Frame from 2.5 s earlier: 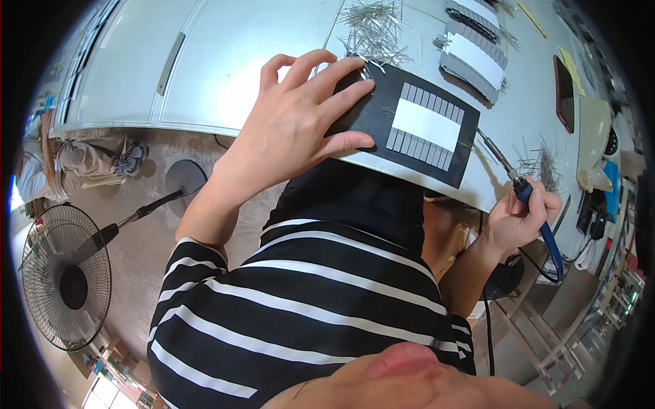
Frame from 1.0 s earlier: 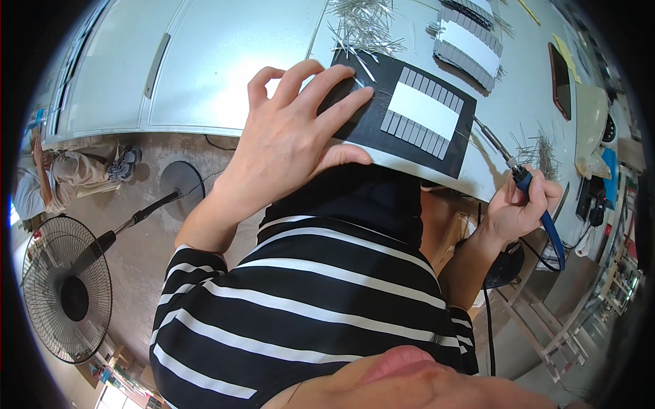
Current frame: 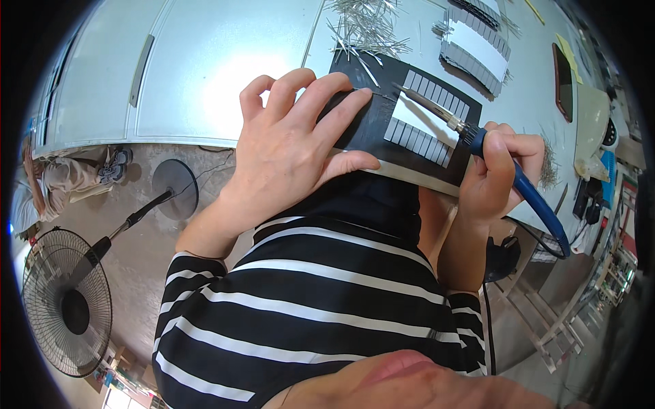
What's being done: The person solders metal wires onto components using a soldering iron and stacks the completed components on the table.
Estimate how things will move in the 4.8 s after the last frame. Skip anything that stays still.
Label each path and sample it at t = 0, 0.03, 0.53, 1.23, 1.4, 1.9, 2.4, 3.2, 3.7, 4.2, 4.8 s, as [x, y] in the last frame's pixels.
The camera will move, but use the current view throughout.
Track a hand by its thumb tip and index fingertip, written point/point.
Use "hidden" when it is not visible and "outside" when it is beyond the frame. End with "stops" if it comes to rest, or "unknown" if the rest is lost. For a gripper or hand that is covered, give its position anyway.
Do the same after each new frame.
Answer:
blue-handled soldering iron: [477, 140] [477, 140] [477, 141] [475, 144] [475, 144] [474, 147] [468, 145] [467, 143] [466, 131] [472, 125] [474, 137]
right hand: [490, 134]/[499, 145] [488, 133]/[500, 144] [489, 133]/[504, 146] [493, 136]/[494, 151] [493, 137]/[492, 151] [489, 140]/[502, 154] [476, 142]/[496, 150] [473, 137]/[492, 147] [478, 120]/[499, 139] [479, 122]/[498, 128] [482, 134]/[495, 141]

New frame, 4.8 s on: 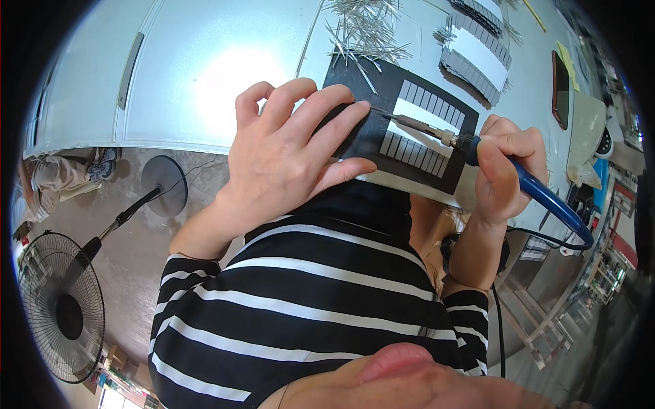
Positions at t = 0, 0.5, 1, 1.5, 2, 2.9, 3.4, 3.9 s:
blue-handled soldering iron: [471, 147] [472, 139] [469, 134] [471, 137] [471, 135] [457, 127] [481, 133] [514, 169]
left hand: [367, 171]/[357, 108] [367, 172]/[359, 108] [367, 169]/[358, 106] [367, 168]/[358, 107] [370, 170]/[359, 108] [351, 157]/[349, 104] [350, 152]/[348, 100] [337, 153]/[333, 149]
right hand: [479, 145]/[492, 152] [482, 128]/[497, 145] [479, 121]/[494, 138] [484, 133]/[496, 144] [482, 119]/[498, 140] [449, 112]/[464, 128] [484, 119]/[492, 138] [523, 166]/[526, 176]

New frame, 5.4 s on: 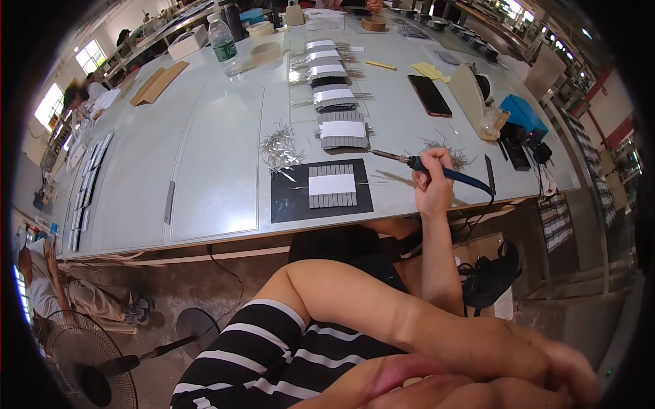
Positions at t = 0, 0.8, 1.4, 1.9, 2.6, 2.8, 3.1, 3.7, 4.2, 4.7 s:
blue-handled soldering iron: [418, 164] [435, 162] [430, 164] [425, 165] [431, 167] [429, 171] [428, 173] stops
gray striped component with white band: [332, 185] [332, 185] [332, 185] [333, 204] [330, 87] [327, 91] [328, 96] stops
right hand: [424, 154]/[428, 159] [444, 153]/[443, 155] [440, 154]/[440, 157] [436, 156]/[436, 160] [444, 163]/[445, 166] [443, 164]/[441, 167] [443, 166]/[440, 169] [437, 163]/[437, 166] stops

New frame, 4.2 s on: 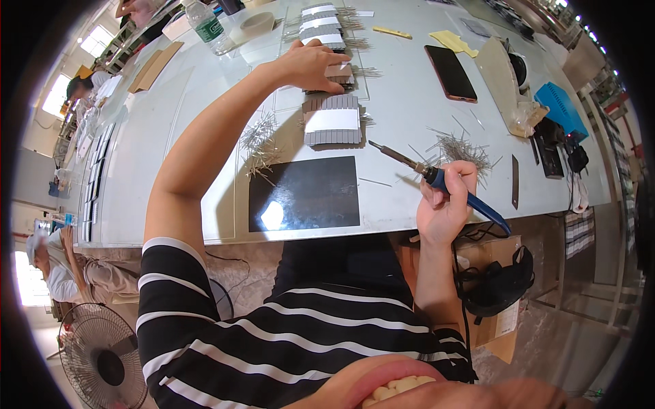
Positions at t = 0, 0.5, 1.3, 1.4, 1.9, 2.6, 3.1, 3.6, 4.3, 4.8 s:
blue-handled soldering iron: [435, 177] [434, 179] [433, 179] [433, 179] [433, 180] [433, 178] [443, 174] [444, 160] [452, 150] [445, 140]
left hand: [339, 92]/[345, 60] [331, 94]/[345, 58] [324, 96]/[345, 60] [324, 96]/[344, 59] [327, 96]/[346, 59] [326, 94]/[348, 57] [351, 167]/[374, 133] unknown
right hand: [450, 168]/[451, 171] [452, 170]/[449, 173] [451, 170]/[448, 173] [451, 170]/[448, 173] [451, 171]/[447, 174] [451, 170]/[448, 174] [459, 170]/[457, 174] [458, 152]/[459, 158] [463, 139]/[464, 146] [458, 132]/[459, 139]

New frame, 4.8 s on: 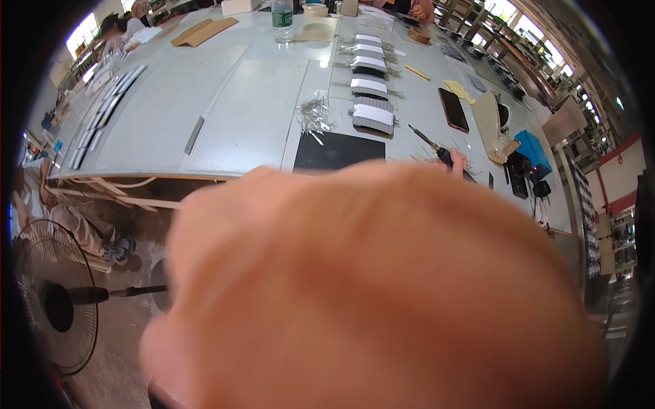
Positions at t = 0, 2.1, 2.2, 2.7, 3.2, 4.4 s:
blue-handled soldering iron: [444, 155] [450, 181] [449, 180] [445, 178] [447, 173] [457, 159]
left hand: [219, 337]/[293, 399] [285, 242]/[286, 234] [284, 244]/[285, 235] [296, 224]/[297, 214] [309, 215]/[311, 204] [361, 139]/[387, 102]
right hand: [455, 151]/[454, 156] [461, 179]/[458, 180] [460, 179]/[457, 180] [457, 177]/[453, 178] [458, 174]/[454, 174] [458, 170]/[448, 163]

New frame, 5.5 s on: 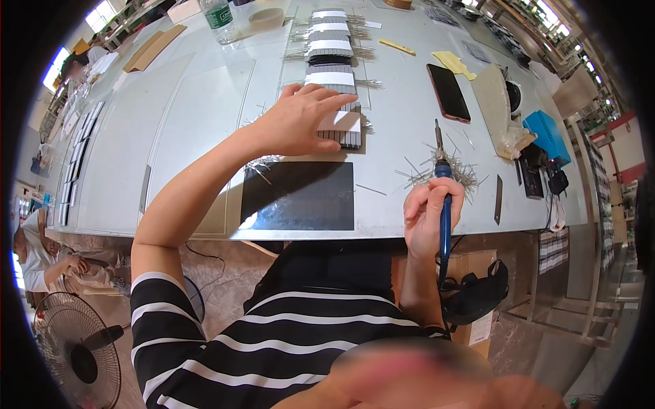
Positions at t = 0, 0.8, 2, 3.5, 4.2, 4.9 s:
blue-handled soldering iron: [443, 173] [433, 167] [439, 177] [433, 188] [448, 206] [428, 205]
gray striped component with white band: [335, 121] [314, 190] [319, 194] stops
left hand: [332, 143]/[354, 96] [307, 213]/[334, 177] outside [328, 215]/[338, 201] unknown
right hand: [444, 189]/[433, 180] [384, 177]/[406, 175] [394, 181]/[412, 184] [431, 213]/[434, 178] [472, 206]/[454, 190] [435, 193]/[445, 202]

